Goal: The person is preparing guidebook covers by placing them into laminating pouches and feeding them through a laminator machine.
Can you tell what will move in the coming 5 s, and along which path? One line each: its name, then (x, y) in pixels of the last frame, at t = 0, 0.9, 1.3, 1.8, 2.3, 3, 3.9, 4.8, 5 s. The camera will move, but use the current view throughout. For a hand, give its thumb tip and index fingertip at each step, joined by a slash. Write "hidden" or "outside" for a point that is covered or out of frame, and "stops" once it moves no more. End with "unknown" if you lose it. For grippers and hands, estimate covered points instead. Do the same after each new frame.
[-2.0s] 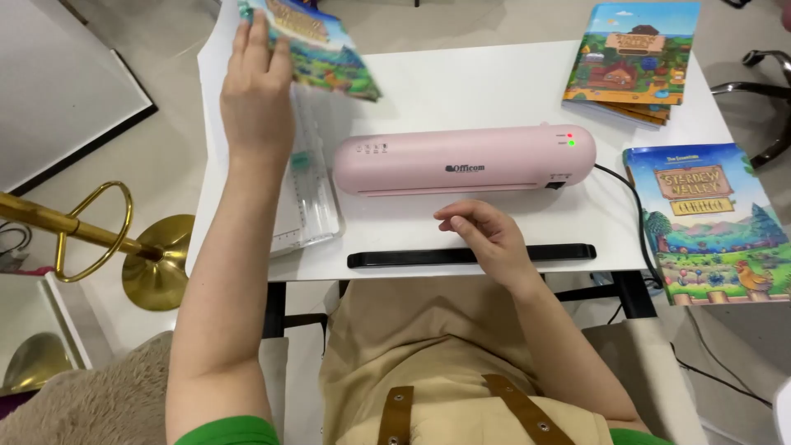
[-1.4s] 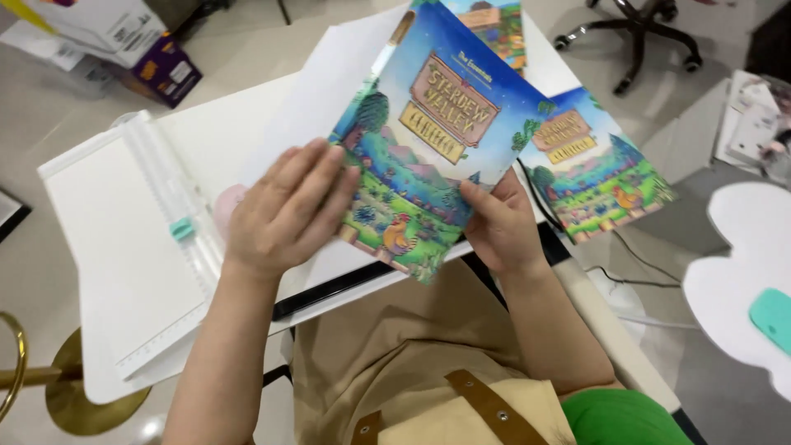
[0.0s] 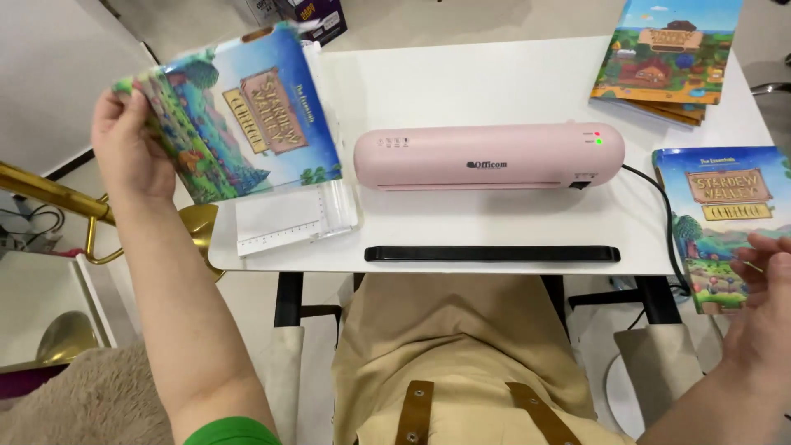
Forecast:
Stardew Valley guidebook cover: (235, 117) (276, 159) stops
Stardew Valley guidebook cover: hidden hidden hidden hidden hidden outside (461, 166) (488, 254) (482, 267)
stack of Stardew Valley guidebook covers: (729, 222) (742, 228) (757, 225) outside outside outside (741, 209) (733, 212) (733, 212)
left hand: (140, 94)/(141, 95) (220, 134)/(210, 132) (292, 131)/(246, 95) (674, 238)/(685, 183) (695, 258)/(700, 254) (610, 205)/(613, 223) (356, 204)/(377, 204) (411, 254)/(384, 210) (417, 267)/(416, 243)
right hand: (780, 259)/(775, 244) (740, 259)/outside outside outside outside outside (743, 266)/outside (579, 277)/(599, 234) (565, 285)/(569, 253)

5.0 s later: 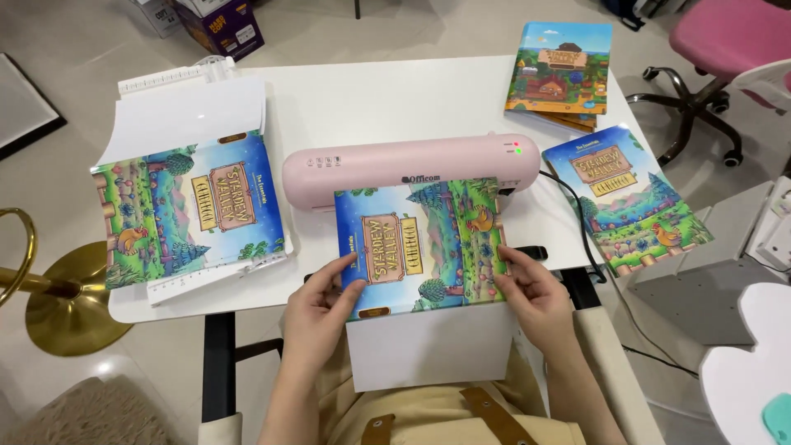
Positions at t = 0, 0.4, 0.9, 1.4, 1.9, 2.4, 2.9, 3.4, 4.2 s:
left hand: (358, 285)/(355, 260) (355, 300)/(353, 270) (360, 320)/(358, 288) (354, 310)/(352, 282) (353, 299)/(344, 269) (351, 293)/(318, 236) (347, 280)/(328, 234) (321, 267)/(335, 251) (361, 259)/(357, 259)
right hand: (501, 281)/(500, 250) (493, 290)/(492, 257) (501, 278)/(500, 267) (490, 293)/(494, 249) (486, 281)/(495, 233) (483, 278)/(499, 232) (486, 265)/(501, 222) (526, 232)/(513, 238) (481, 247)/(489, 239)

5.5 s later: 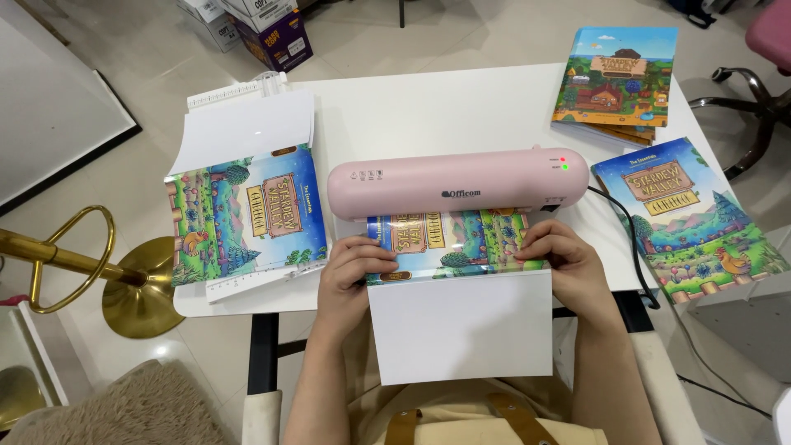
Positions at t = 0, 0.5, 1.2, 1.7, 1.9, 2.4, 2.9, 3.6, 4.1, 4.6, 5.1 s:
Stardew Valley guidebook cover: (457, 277) (467, 281) (462, 248) (466, 268) (463, 282) (465, 266) (465, 267) (461, 256) (466, 277) (466, 277) (461, 253)
left hand: (398, 270)/(398, 267) (405, 312)/(397, 286) (388, 270)/(384, 269) (398, 279)/(394, 268) (396, 268)/(399, 268) (398, 274)/(397, 265) (386, 288)/(394, 267) (391, 276)/(393, 267) (351, 346)/(389, 262) (365, 274)/(389, 249) (389, 270)/(393, 264)
right hand: (516, 267)/(520, 257) (519, 276)/(521, 249) (528, 263)/(524, 257) (528, 267)/(524, 256) (526, 264)/(521, 258) (525, 269)/(524, 257) (527, 272)/(526, 257) (537, 268)/(522, 256) (537, 254)/(523, 263) (520, 271)/(522, 252) (541, 243)/(520, 251)

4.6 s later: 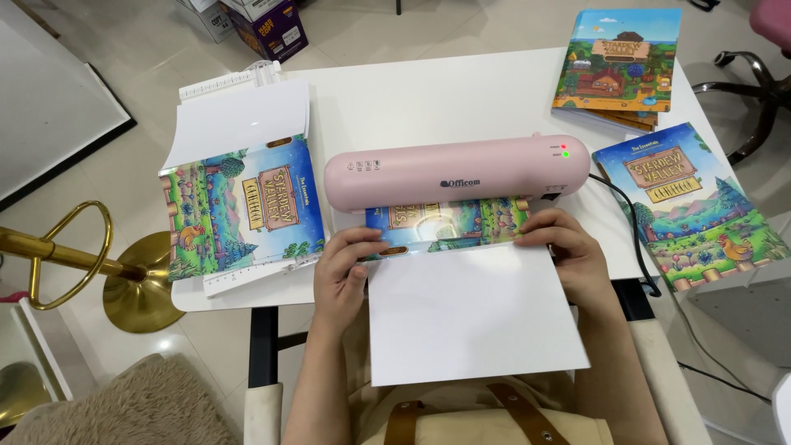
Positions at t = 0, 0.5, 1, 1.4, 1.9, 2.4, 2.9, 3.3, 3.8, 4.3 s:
Stardew Valley guidebook cover: (465, 269) (460, 245) (460, 264) (465, 257) (462, 258) (464, 247) (462, 246) (459, 240) (461, 249) (458, 247)
left hand: (361, 268)/(386, 242) (386, 263)/(390, 257) (387, 255)/(388, 250) (391, 259)/(387, 247) (388, 255)/(387, 245) (387, 256)/(378, 236) (392, 259)/(381, 236) (384, 252)/(384, 241) (401, 264)/(393, 256) (403, 275)/(392, 266)
right hand: (519, 262)/(521, 243) (540, 233)/(519, 242) (525, 243)/(521, 235) (525, 246)/(522, 232) (528, 239)/(522, 228) (535, 241)/(525, 225) (529, 239)/(524, 223) (528, 241)/(524, 226) (518, 243)/(520, 228) (518, 268)/(521, 252)

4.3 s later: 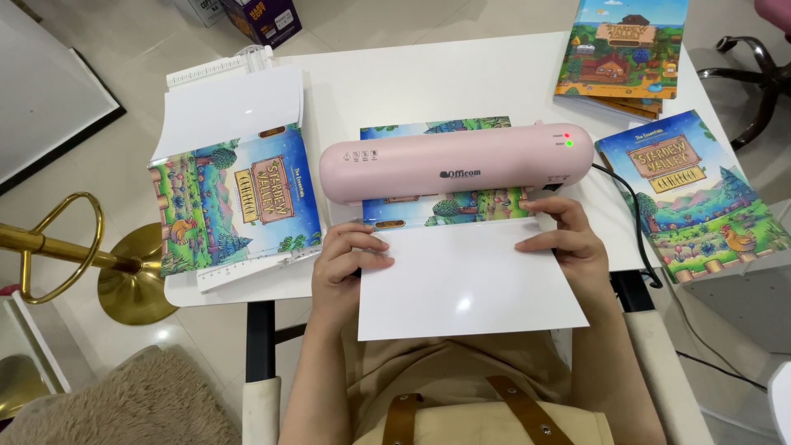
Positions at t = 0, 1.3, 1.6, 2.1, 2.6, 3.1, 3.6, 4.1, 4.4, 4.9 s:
Stardew Valley guidebook cover: (457, 241) (455, 241) (455, 240) (453, 237) (451, 233) (453, 232) (452, 230) stops
left hand: (400, 270)/(389, 262) (401, 281)/(395, 273) (404, 287)/(397, 275) (400, 268)/(394, 261) (405, 291)/(401, 283) (404, 276)/(400, 267) (405, 280)/(403, 272) (405, 270)/(409, 250) (407, 278)/(410, 259) (410, 259)/(408, 246)
right hand: (518, 263)/(521, 247) (520, 279)/(521, 266) (518, 276)/(520, 263) (515, 269)/(516, 260) (512, 266)/(513, 251) (511, 269)/(507, 256) (506, 264)/(505, 251) (507, 266)/(504, 259) (506, 263)/(501, 255) (501, 243)/(496, 237)

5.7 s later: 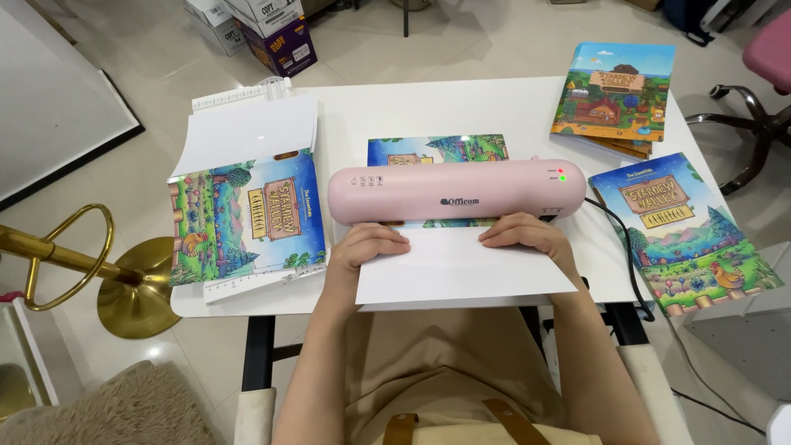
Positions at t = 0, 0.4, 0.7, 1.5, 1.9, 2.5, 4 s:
right hand: (490, 273)/(487, 247) (490, 266)/(489, 240) (491, 275)/(490, 249) (489, 268)/(490, 249) (473, 300)/(471, 288) (484, 291)/(481, 293) (482, 298)/(478, 312)

